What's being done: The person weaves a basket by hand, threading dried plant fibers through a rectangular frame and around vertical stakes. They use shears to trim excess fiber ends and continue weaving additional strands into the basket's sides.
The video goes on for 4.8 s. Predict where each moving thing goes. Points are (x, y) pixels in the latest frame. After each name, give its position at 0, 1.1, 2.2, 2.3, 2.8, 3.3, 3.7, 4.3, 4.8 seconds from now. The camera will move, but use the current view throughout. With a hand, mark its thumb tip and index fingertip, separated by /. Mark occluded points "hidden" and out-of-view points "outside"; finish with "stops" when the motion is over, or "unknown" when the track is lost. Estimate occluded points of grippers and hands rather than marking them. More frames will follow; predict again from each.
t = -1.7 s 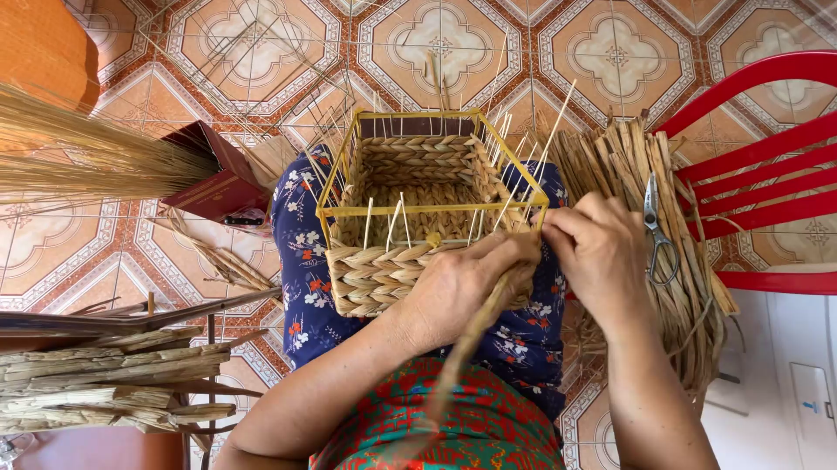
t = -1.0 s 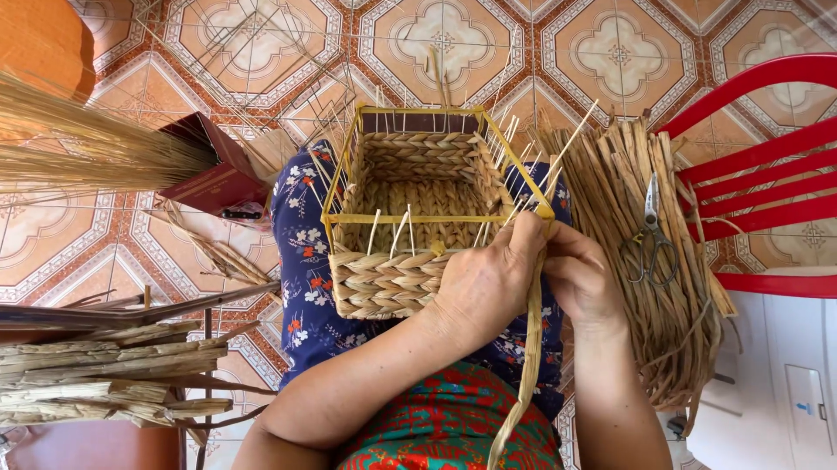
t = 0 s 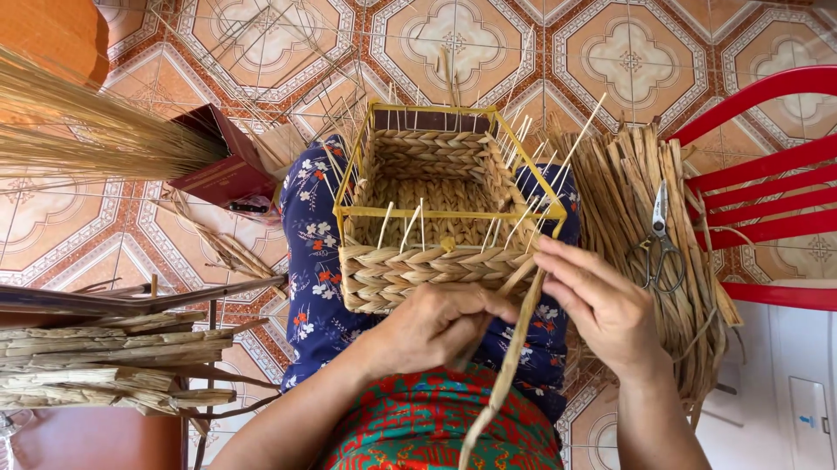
dried fiber strand: (510, 359) (487, 316) (499, 263) (475, 265) (468, 306) (459, 303) stops
left hand: (474, 318)/(509, 315) (445, 295)/(440, 271) (523, 279)/(514, 271) (504, 313)/(503, 305) (445, 272)/(428, 276) (323, 254)/(332, 238) (307, 247)/(311, 230) (327, 253)/(336, 239) (328, 254)/(337, 242)
right hand: (542, 287)/(540, 260) (532, 247)/(537, 243) (538, 245)/(539, 235) (514, 249)/(511, 242) (517, 249)/(530, 245) (609, 223)/(618, 217) (632, 220)/(629, 214) (631, 203)/(630, 202) (635, 213)/(634, 206)

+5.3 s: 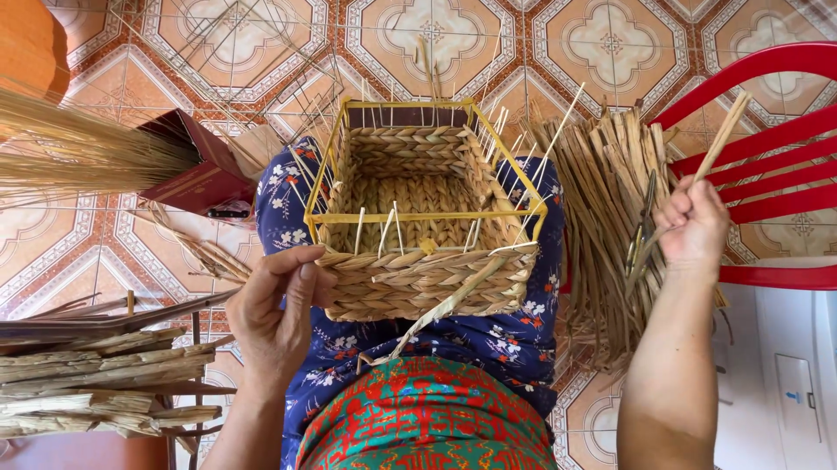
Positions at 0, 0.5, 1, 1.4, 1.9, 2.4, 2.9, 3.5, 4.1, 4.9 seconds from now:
woven basket with yellow frame: (421, 211) (421, 210) (414, 218) (417, 217) (419, 212) (398, 220) (392, 223) (407, 218) (388, 221) (388, 222)
dried fiber strand: (442, 307) (442, 307) (442, 307) hidden hidden hidden (452, 221) (374, 261) (347, 261) (396, 286)
long dried fiber strand: (687, 193) (431, 326) (267, 281) (324, 294) (330, 289) (315, 328) (355, 340) (454, 291) (298, 343) (263, 225)
left hand: (305, 267)/(316, 252) (415, 347)/(459, 311) (213, 291)/(261, 227) (486, 270)/(487, 252) (485, 262)/(484, 253) (449, 298)/(447, 278) (405, 237)/(449, 244) (428, 274)/(420, 255) (451, 301)/(454, 255) (429, 294)/(438, 265)
right hand: (704, 179)/(688, 186) (466, 351)/(454, 356) (508, 250)/(516, 227) (522, 277)/(530, 273) (502, 283)/(511, 279) (505, 244)/(511, 232) (489, 248)/(495, 243) (481, 257)/(476, 246) (518, 241)/(514, 234) (470, 248)/(476, 236)

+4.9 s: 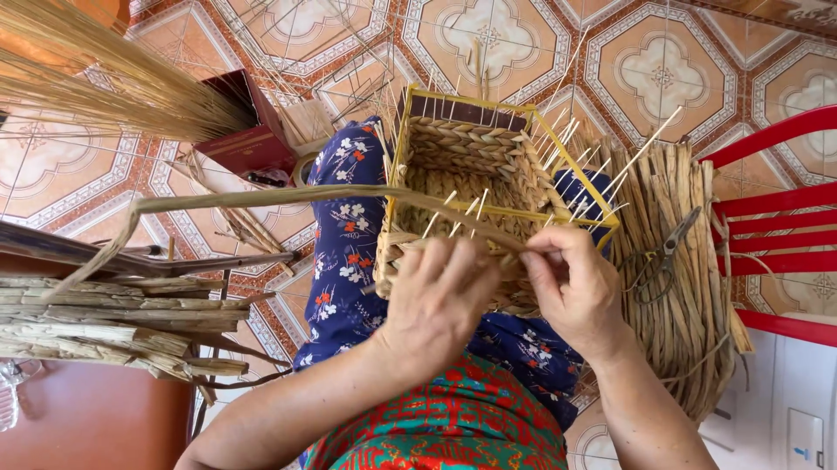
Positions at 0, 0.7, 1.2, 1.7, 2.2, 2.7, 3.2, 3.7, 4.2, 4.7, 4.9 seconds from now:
dried fiber strand: (442, 274) (476, 306) stops
long dried fiber strand: (327, 192) (311, 217) (407, 348) (457, 366) (467, 357) (455, 355) (421, 335) (490, 298) hidden hidden hidden
left hand: (481, 287)/(497, 260) (476, 259)/(472, 254) (499, 289)/(510, 260) (498, 285)/(514, 248) (496, 276)/(513, 250) (518, 294)/(525, 264) (515, 286)/(520, 259) (510, 278)/(512, 255) (478, 270)/(483, 241) (465, 271)/(479, 253) (466, 274)/(477, 257)
right hand: (526, 250)/(537, 238) (541, 267)/(519, 251) (540, 277)/(524, 250) (530, 190)/(515, 191) (522, 246)/(524, 247) (518, 225)/(527, 218) (517, 236)/(484, 236) (534, 191)/(505, 191) (512, 215)/(501, 221) (498, 230)/(488, 228) (496, 237)/(482, 238)

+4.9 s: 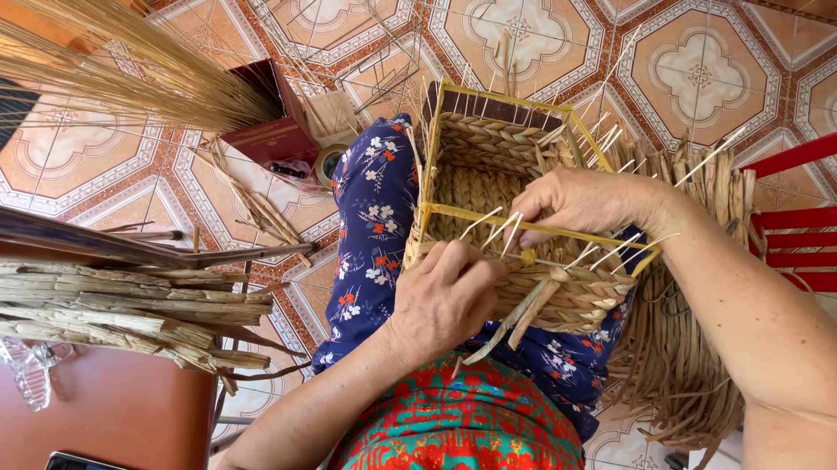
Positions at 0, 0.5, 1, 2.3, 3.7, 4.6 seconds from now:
dried fiber strand: (505, 326) (505, 326) (505, 326) (505, 326) (554, 218) hidden
long dried fiber strand: hidden (454, 335) (355, 360) (351, 301) (319, 315) (329, 342)
left hand: (491, 288)/(506, 272) (339, 397)/(338, 383) (353, 330)/(334, 267) (466, 273)/(475, 263) (507, 271)/(502, 259) (466, 285)/(457, 276)
right hand: (522, 248)/(507, 248) (528, 250)/(509, 246) (577, 167)/(565, 149) (547, 261)/(585, 247) (534, 263)/(541, 252) (516, 254)/(528, 249)

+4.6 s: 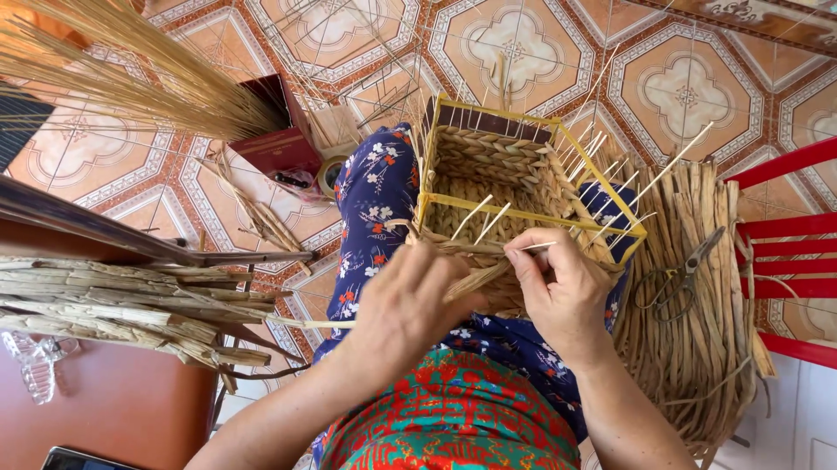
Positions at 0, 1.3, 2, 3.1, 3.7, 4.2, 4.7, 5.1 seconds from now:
long dried fiber strand: (333, 324) (328, 230) (379, 367) (527, 283) stops
thin dried fiber strand: hidden hidden hidden hidden (658, 228) (737, 217) (354, 320) (326, 266)
left hand: (463, 273)/(454, 264) (434, 265)/(450, 233) (431, 328)/(412, 293) (368, 404)/(387, 390) (414, 375)/(428, 352) (444, 349)/(459, 326) (104, 216)/(155, 231) (470, 308)/(489, 287)
right hand: (511, 246)/(521, 241) (483, 246)/(493, 243) (487, 292)/(477, 285) (676, 235)/(672, 226) (663, 219)/(666, 215) (722, 238)/(718, 231) (524, 328)/(513, 306) (522, 257)/(529, 245)

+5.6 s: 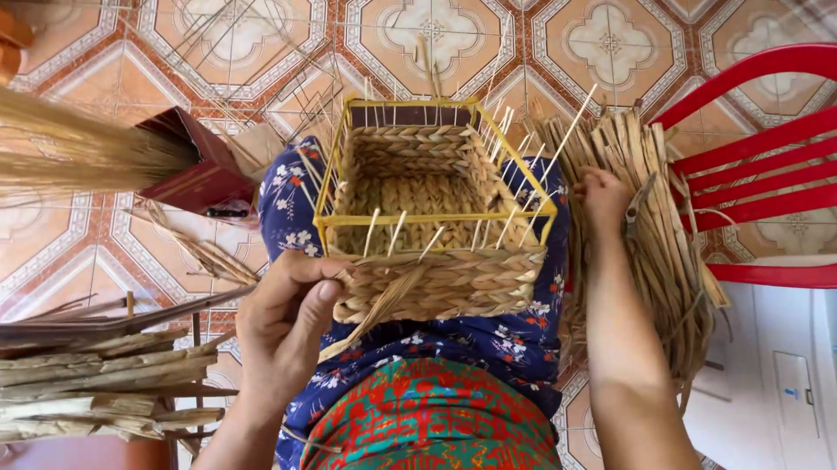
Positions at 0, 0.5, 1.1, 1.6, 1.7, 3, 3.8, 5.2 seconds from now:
woven basket with yellow frame: (432, 211) (426, 204) (410, 210) (400, 218) stops
long dried fiber strand: (382, 307) (382, 307) (382, 307) (382, 307) (382, 307) (382, 307) (280, 340) (265, 324)
long tan fiber strand: hidden (607, 153) (700, 118) (429, 266) (406, 272) hidden (255, 319) (240, 276)
left hand: (337, 288)/(342, 277) (353, 274)/(362, 257) (340, 265)/(341, 247) (377, 264)/(374, 253) (375, 267)/(371, 254) (239, 251)/(233, 198) (404, 277)/(395, 264) (381, 252)/(372, 260)
right hand: (588, 174)/(581, 171) (603, 175)/(598, 170) (746, 64)/(747, 57) (444, 314)/(449, 303) (428, 319)/(432, 306) (446, 262)/(439, 230) (436, 290)/(443, 281) (402, 251)/(402, 245)

